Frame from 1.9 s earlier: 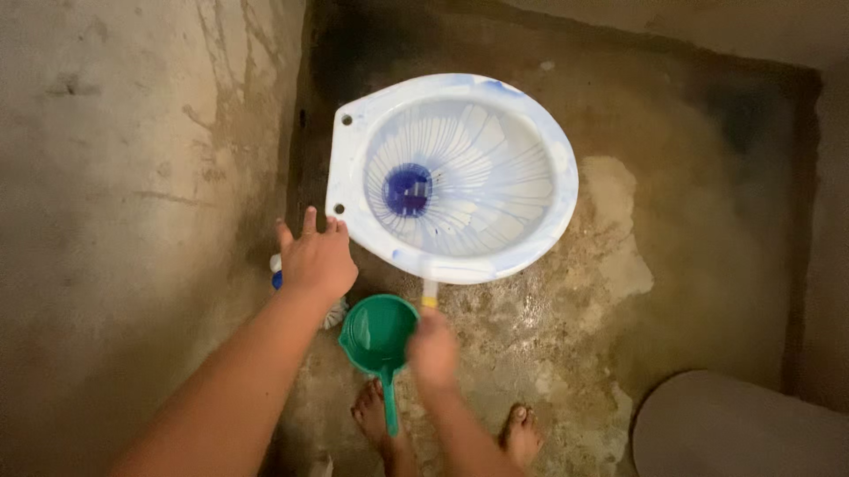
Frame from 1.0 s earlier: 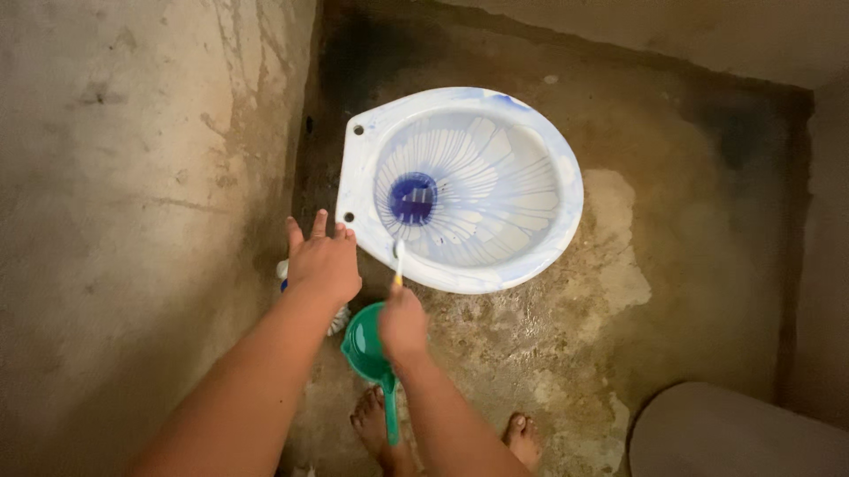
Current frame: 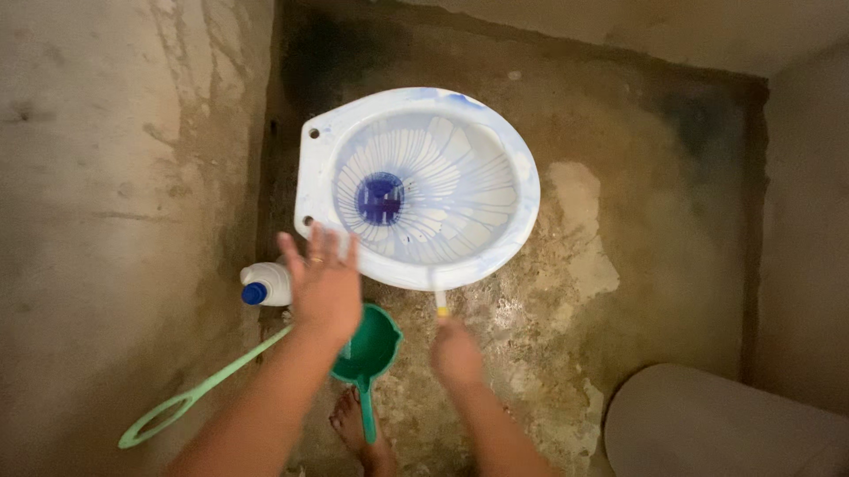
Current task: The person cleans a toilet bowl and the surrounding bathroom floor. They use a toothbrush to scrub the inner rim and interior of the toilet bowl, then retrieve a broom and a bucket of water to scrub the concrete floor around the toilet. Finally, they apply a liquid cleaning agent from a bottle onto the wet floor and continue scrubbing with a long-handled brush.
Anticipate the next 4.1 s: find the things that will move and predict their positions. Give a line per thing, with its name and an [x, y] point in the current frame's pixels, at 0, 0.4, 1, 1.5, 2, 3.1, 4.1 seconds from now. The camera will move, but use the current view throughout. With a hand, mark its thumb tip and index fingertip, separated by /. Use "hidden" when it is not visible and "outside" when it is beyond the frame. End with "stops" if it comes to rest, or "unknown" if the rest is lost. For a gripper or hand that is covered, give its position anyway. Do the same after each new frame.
white and yellow toothbrush: [442, 311] [476, 303] [501, 302] [536, 269] [554, 226] [548, 239] [557, 148]
left hand: [347, 271]/[351, 226] [414, 308]/[420, 276] [426, 316]/[437, 278] [447, 306]/[452, 272] [477, 301]/[476, 266] [493, 295]/[479, 266] [533, 254]/[522, 212]
right hand: [444, 330]/[443, 338] [470, 322]/[471, 326] [516, 315]/[513, 316] [549, 282]/[544, 283] [565, 241]/[556, 240] [568, 248]/[562, 252] [582, 154]/[571, 158]

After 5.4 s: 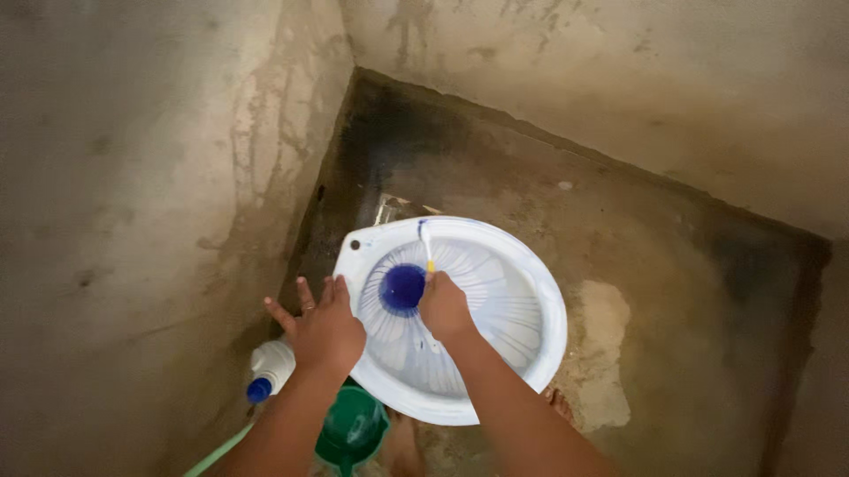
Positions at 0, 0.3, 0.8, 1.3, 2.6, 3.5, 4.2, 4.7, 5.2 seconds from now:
white and yellow toothbrush: [430, 266] [451, 271] [477, 238] [416, 212] hidden hidden [327, 306] [346, 310] [365, 314]
left hand: [340, 319]/[333, 278] [339, 325]/[329, 283] [336, 323]/[333, 281] [333, 319]/[334, 275] [322, 350]/[316, 327] [336, 386]/[319, 339] [339, 375]/[313, 338] [334, 389]/[310, 347] [334, 384]/[309, 339]
right hand: [428, 274]/[431, 282] [448, 286]/[442, 289] [486, 250]/[489, 242] [424, 211]/[425, 211] [353, 264]/[353, 254] [365, 270]/[367, 263] [349, 320]/[357, 315] [365, 322]/[368, 316] [377, 322]/[362, 310]

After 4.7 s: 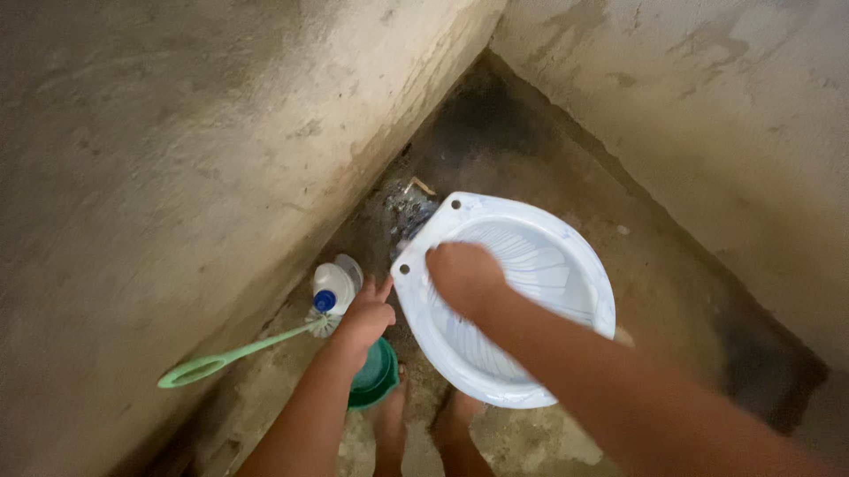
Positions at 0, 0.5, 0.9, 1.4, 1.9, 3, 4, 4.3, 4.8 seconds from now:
white and yellow toothbrush: [428, 255] [444, 265] [459, 240] [452, 258] [468, 262] [543, 384] [456, 444] [425, 464] [375, 462]
left hand: [387, 322]/[368, 278] [390, 317]/[371, 270] [396, 309]/[378, 255] [390, 308]/[390, 259] [399, 298]/[387, 259] [428, 360]/[434, 336] [459, 447]/[450, 444] [429, 473]/[416, 464] outside
right hand: [444, 272]/[445, 267] [455, 276]/[441, 261] [464, 257]/[458, 246] [469, 269]/[458, 256] [476, 274]/[471, 261] [549, 402]/[521, 391] outside/[464, 434] outside outside

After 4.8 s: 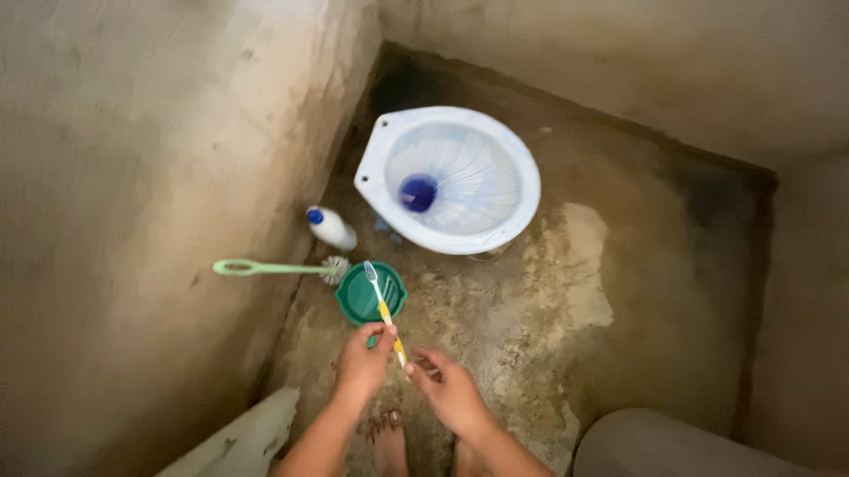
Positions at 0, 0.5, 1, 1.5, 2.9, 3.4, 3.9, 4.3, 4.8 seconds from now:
white and yellow toothbrush: [386, 315] [344, 377] [316, 467] outside hidden hidden hidden hidden hidden
left hand: [392, 332]/[387, 335] [347, 397]/[337, 392] outside outside [577, 352]/[582, 299] outside unknown
right hand: [409, 372]/[409, 356] [380, 392]/[369, 387] outside/[328, 462] outside [627, 354]/[612, 312] outside unknown

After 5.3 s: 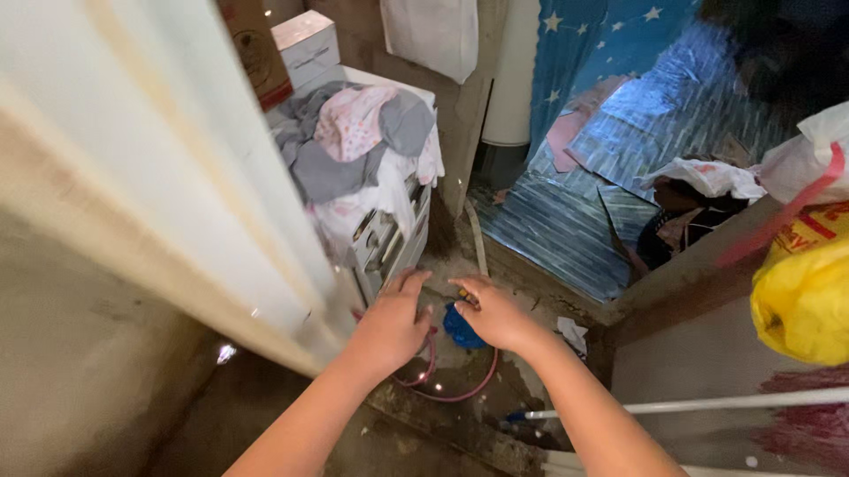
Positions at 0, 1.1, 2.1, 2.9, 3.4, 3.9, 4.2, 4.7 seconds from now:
brown stick broom with black band: hidden hidden [458, 133] [447, 143] [460, 136] [488, 129] [486, 139] [445, 236]
left hand: [428, 310]/[424, 272] [453, 143]/[448, 131] [440, 113]/[433, 112] [442, 99]/[433, 85] [452, 109]/[436, 87] [459, 143]/[444, 113] [447, 201]/[431, 168] [438, 272]/[424, 274]
right hand: [456, 308]/[450, 283] [466, 176]/[468, 164] [412, 130]/[409, 129] [409, 107]/[398, 98] [437, 150]/[434, 140] [477, 156]/[462, 151] [474, 167]/[454, 166] [437, 235]/[413, 243]

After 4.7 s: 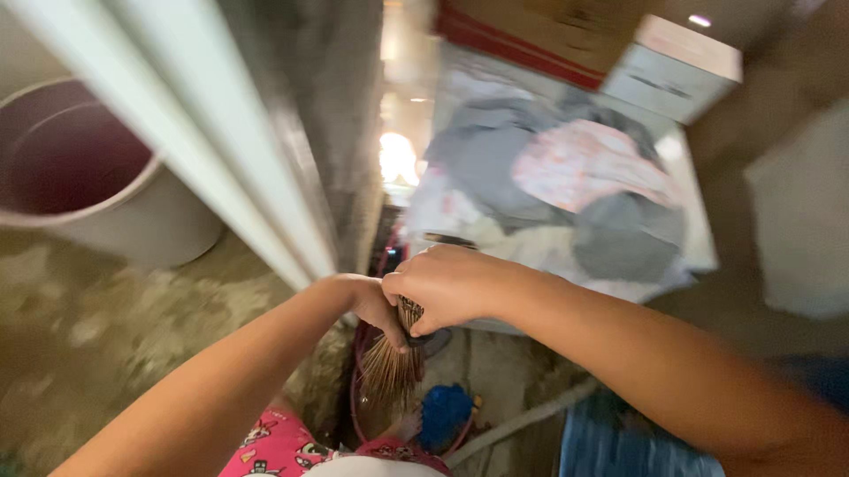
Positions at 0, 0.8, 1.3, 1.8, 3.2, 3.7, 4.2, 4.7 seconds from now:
brown stick broom with black band: [402, 344] [17, 291] outside outside outside outside outside outside
left hand: [403, 355]/[409, 337] [133, 302]/[113, 261] outside outside unknown
right hand: [423, 333]/[401, 302] [38, 259]/[16, 222] outside outside outside outside outside outside

